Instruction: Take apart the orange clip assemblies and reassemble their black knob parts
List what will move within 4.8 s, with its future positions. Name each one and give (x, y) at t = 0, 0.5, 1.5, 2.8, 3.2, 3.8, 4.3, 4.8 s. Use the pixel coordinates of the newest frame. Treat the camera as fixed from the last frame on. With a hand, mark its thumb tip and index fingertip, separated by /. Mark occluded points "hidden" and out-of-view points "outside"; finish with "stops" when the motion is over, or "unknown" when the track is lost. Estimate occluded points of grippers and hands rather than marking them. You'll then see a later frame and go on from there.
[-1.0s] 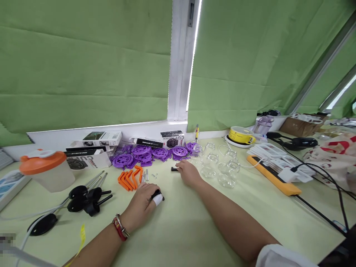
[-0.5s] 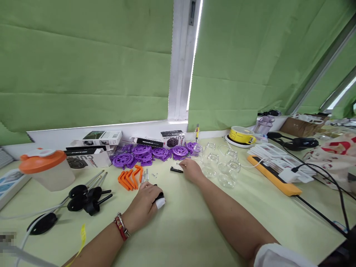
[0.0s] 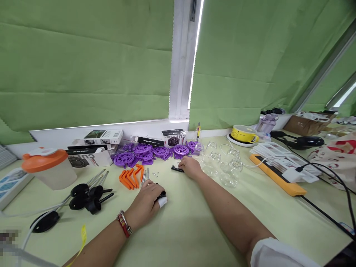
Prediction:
small metal screw: hidden (181, 163) (181, 163) (169, 186) (169, 189) hidden hidden hidden
right hand: (180, 167)/(179, 168) (167, 179)/(163, 181) (186, 164)/(182, 162) (175, 182)/(170, 180) (187, 164)/(185, 166) (168, 190)/(166, 187) (166, 190)/(165, 186) (166, 205)/(167, 202)

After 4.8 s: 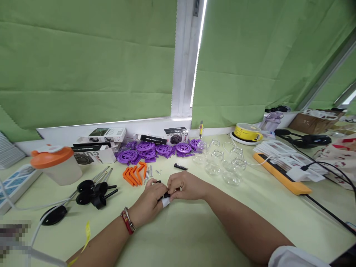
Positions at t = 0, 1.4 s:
black knob part: (166, 195) (162, 185)
left hand: (169, 197)/(169, 201) (165, 200)/(171, 188)
right hand: (169, 201)/(170, 199) (182, 168)/(180, 165)

